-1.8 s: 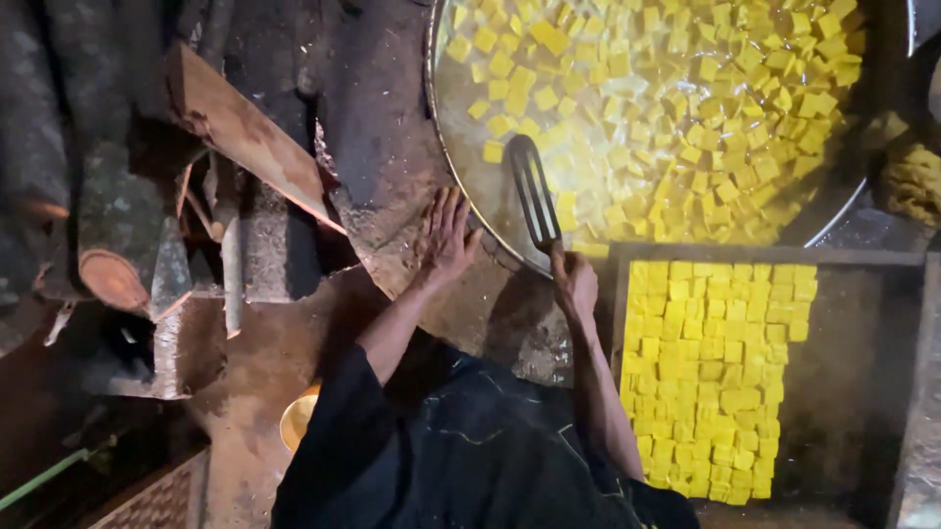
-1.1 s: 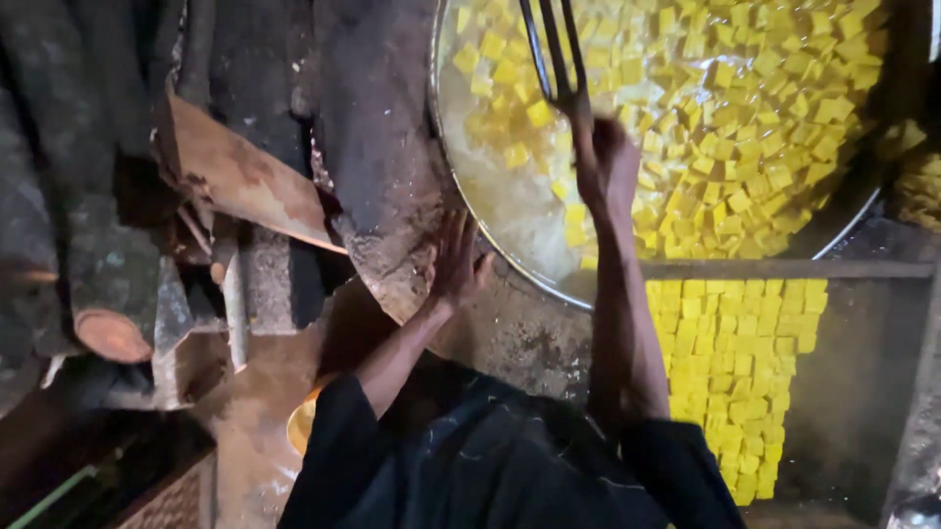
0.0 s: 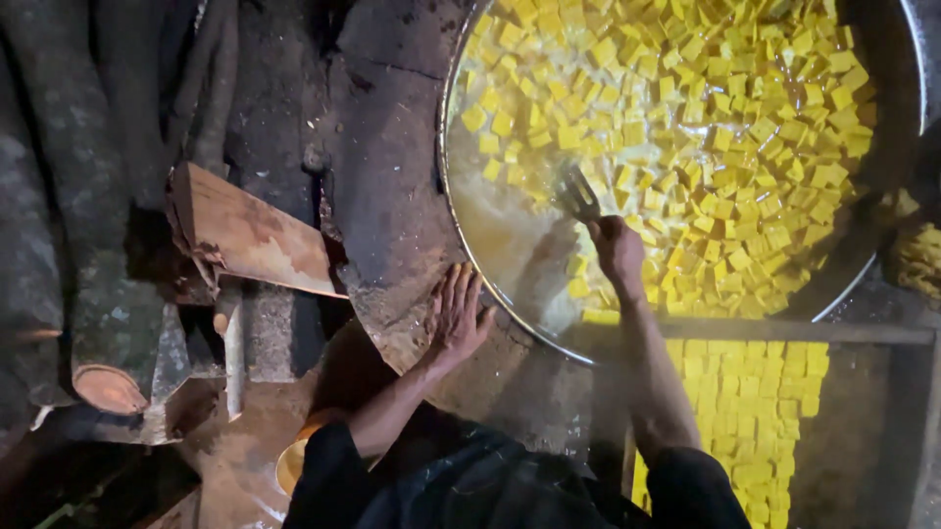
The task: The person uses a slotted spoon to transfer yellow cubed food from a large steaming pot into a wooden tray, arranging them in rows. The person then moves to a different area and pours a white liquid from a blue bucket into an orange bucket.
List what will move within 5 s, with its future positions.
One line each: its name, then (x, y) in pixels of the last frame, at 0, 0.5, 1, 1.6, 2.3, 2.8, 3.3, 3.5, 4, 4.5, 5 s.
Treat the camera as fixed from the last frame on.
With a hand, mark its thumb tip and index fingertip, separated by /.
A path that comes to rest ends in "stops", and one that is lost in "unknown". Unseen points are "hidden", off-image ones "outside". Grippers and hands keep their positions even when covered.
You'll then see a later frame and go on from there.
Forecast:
long black slotted spatula: (582, 203) (560, 224) (537, 193) (545, 184) (567, 288) (558, 214) (706, 332) (792, 470) (823, 517) outside (790, 448)
row of yellow tofu cubes: hidden hidden hidden (530, 113) (560, 250) (541, 164) (699, 260) (792, 400) (805, 463) (790, 447) hidden
left hand: (493, 309)/(476, 269) (492, 309)/(476, 268) (493, 311)/(478, 271) (492, 308)/(478, 270) (492, 306)/(476, 268) (490, 307)/(475, 268) (489, 305)/(479, 268) (508, 298)/(499, 268) (708, 398)/(726, 379) (780, 420)/(807, 424) (585, 352)/(602, 335)
right hand: (589, 223)/(599, 223) (574, 256)/(582, 261) (552, 229)/(555, 237) (554, 249)/(559, 246) (579, 322)/(587, 325) (569, 249)/(574, 251) (703, 409)/(706, 400) outside outside outside (744, 505)/(748, 499)

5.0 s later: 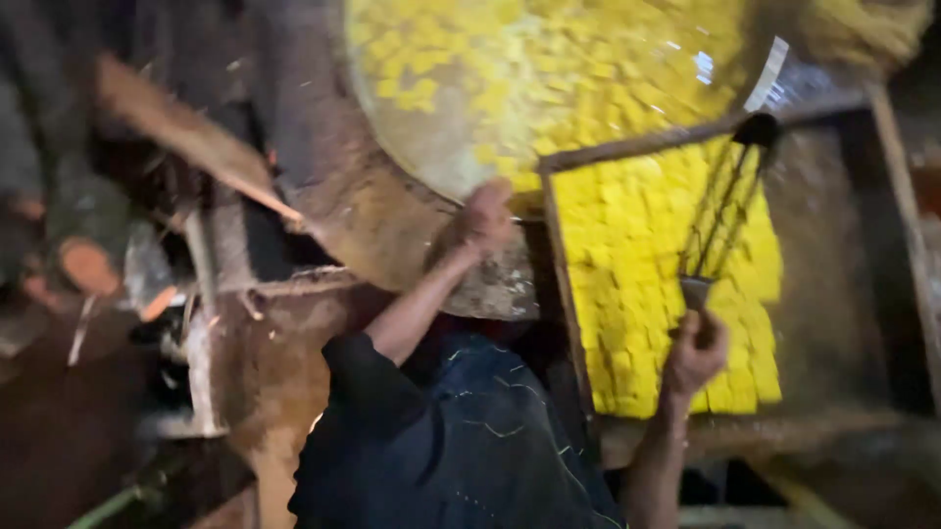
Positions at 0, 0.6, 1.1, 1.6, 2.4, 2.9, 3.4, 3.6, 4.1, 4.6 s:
long black slotted spatula: (718, 235) (475, 150) (436, 79) (493, 124) (600, 103) (835, 383) (882, 433) (861, 450) (888, 452) (799, 430)
row of yellow tofu cubes: hidden hidden (407, 49) (480, 90) (601, 48) (838, 335) (801, 335) (781, 335) (788, 343) hidden
left hand: (503, 211)/(510, 186) (414, 179)/(399, 157) (417, 182)/(401, 157) (415, 177)/(400, 152) (416, 182)/(402, 160) (542, 157)/(543, 135) (761, 298)/(787, 281) (771, 303)/(798, 302) (776, 334)/(810, 328) (676, 358)/(699, 361)
right hand: (689, 310)/(697, 308) (490, 176)/(507, 182) (457, 106)/(466, 108) (502, 155)/(514, 160) (615, 181)/(621, 177) (835, 454)/(852, 460) (865, 495)/(887, 511) (850, 513)/(876, 525) (865, 513)/(885, 528) (749, 477)/(748, 481)

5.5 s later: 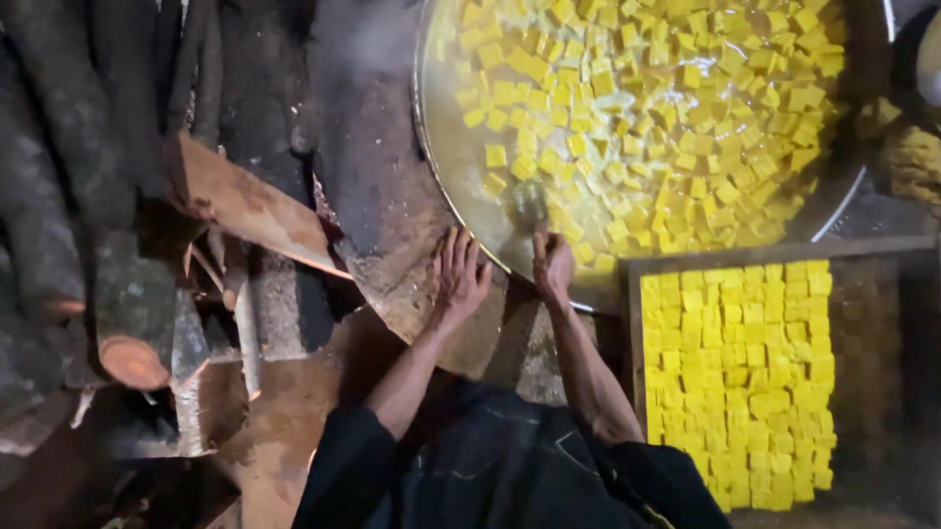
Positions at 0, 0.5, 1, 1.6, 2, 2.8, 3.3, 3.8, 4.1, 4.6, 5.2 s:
long black slotted spatula: (532, 209) (520, 143) (560, 223) (635, 142) (849, 365) (924, 396) (773, 299) (555, 230) (559, 169) (544, 209) (521, 171)
row of yellow tofu cubes: hidden (505, 85) (552, 192) (638, 94) (868, 330) (825, 301) hidden hidden hidden hidden hidden
row of yellow tofu cubes: hidden hidden hidden hidden hidden hidden hidden hidden (560, 120) (540, 199) (522, 142)
left hand: (489, 267)/(476, 236) (488, 267)/(473, 235) (488, 265)/(474, 234) (487, 264)/(476, 233) (523, 239)/(521, 214) (827, 340)/(845, 325) (580, 280)/(584, 264) (489, 253)/(466, 220) stops
right hand: (539, 235)/(546, 240) (533, 181)/(537, 184) (570, 253)/(578, 262) (651, 212)/(647, 208) (855, 421)/(859, 423) (867, 439)/(869, 444) (742, 377)/(738, 379) (569, 258)/(570, 273) (558, 220)/(559, 222) (566, 250)/(571, 256) (533, 213)/(534, 222)

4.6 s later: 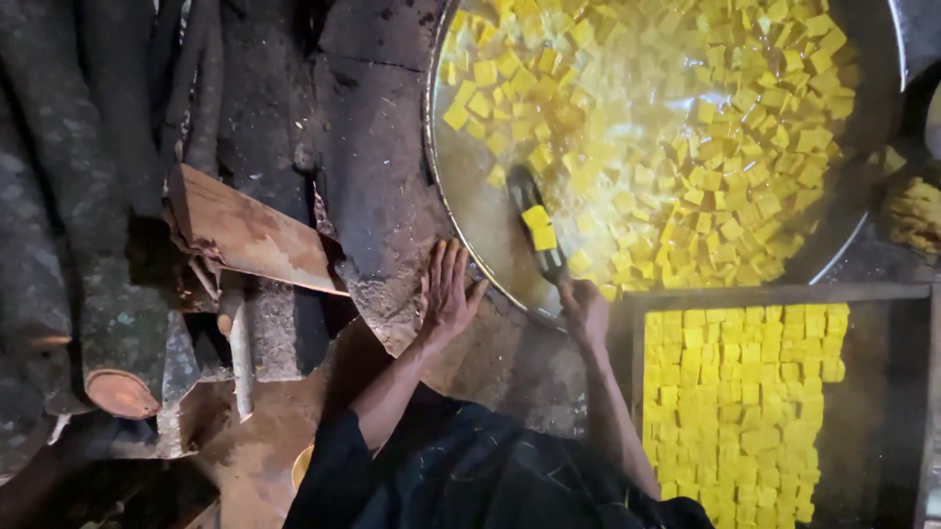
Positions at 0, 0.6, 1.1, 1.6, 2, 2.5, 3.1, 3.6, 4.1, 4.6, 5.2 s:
long black slotted spatula: (543, 240) (523, 198) (543, 147) (794, 361) (877, 504) outside outside (608, 326) (571, 269) (548, 190) (542, 261)
row of yellow tofu cubes: (540, 228) (524, 168) (526, 102) (780, 286) (866, 442) (855, 447) (829, 407) hidden hidden hidden hidden
row of yellow tofu cubes: hidden hidden hidden hidden hidden hidden hidden hidden hidden (538, 155) (526, 228)
left hand: (485, 283)/(462, 247) (483, 284)/(463, 249) (484, 282)/(465, 246) (478, 272)/(464, 245) (619, 312)/(628, 291) (794, 418)/(815, 407) (763, 413)/(793, 406) (489, 295)/(475, 263) (494, 303)/(481, 268) stops
right hand: (563, 284)/(567, 289) (532, 244)/(531, 250) (550, 200)/(549, 204) (758, 406)/(757, 401) outside (830, 521)/outside outside (619, 376)/(614, 376) (578, 295)/(586, 299) (558, 229)/(563, 232) (555, 289)/(566, 288)

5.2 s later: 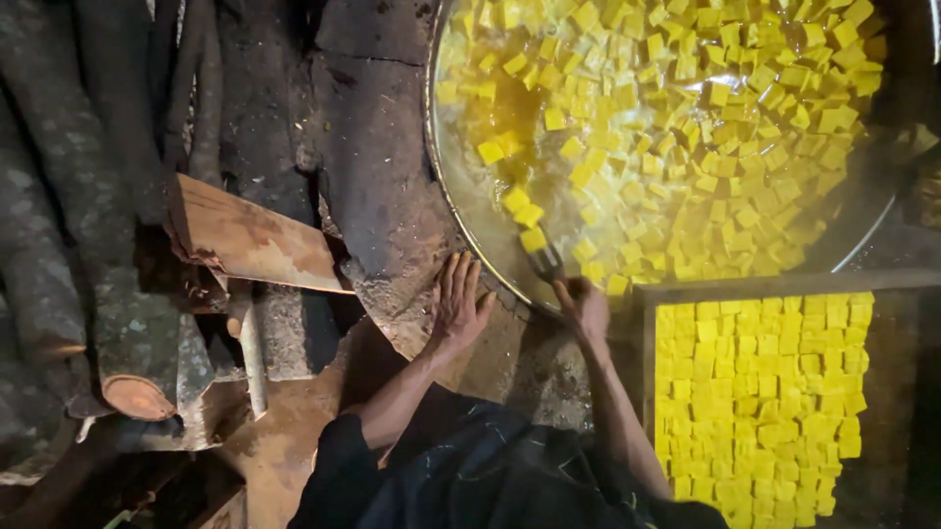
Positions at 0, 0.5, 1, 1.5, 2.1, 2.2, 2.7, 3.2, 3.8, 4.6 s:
long black slotted spatula: (540, 253) (557, 140) (828, 438) outside outside outside outside (787, 510) outside hidden
row of yellow tofu cubes: (525, 219) (537, 81) (812, 359) (885, 519) (844, 484) (822, 467) (835, 475) hidden hidden hidden
left hand: (491, 296)/(475, 260) (492, 297)/(476, 261) (490, 278)/(479, 253) (681, 356)/(689, 338) (843, 496)/(875, 501) (832, 478)/(847, 480) (847, 498)/(868, 476) (700, 481)/(702, 464) outside outside/(938, 424)
right hand: (555, 281)/(567, 279) (558, 204)/(557, 201) (776, 471)/(779, 468) outside outside outside outside outside outside (892, 527)/outside

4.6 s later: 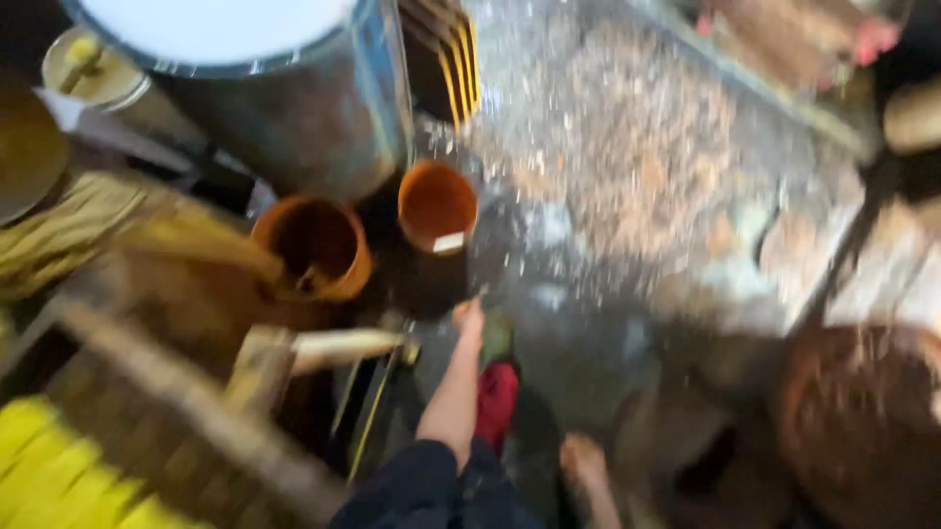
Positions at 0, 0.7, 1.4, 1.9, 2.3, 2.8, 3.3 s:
orange bucket with white handle grip: (438, 207) (450, 203) outside outside outside outside outside
left hand: (486, 281)/(483, 296) (443, 173)/(444, 175) outside outside outside outside outside
right hand: (553, 423)/(559, 424) (605, 224)/(602, 234) outside outside outside outside outside

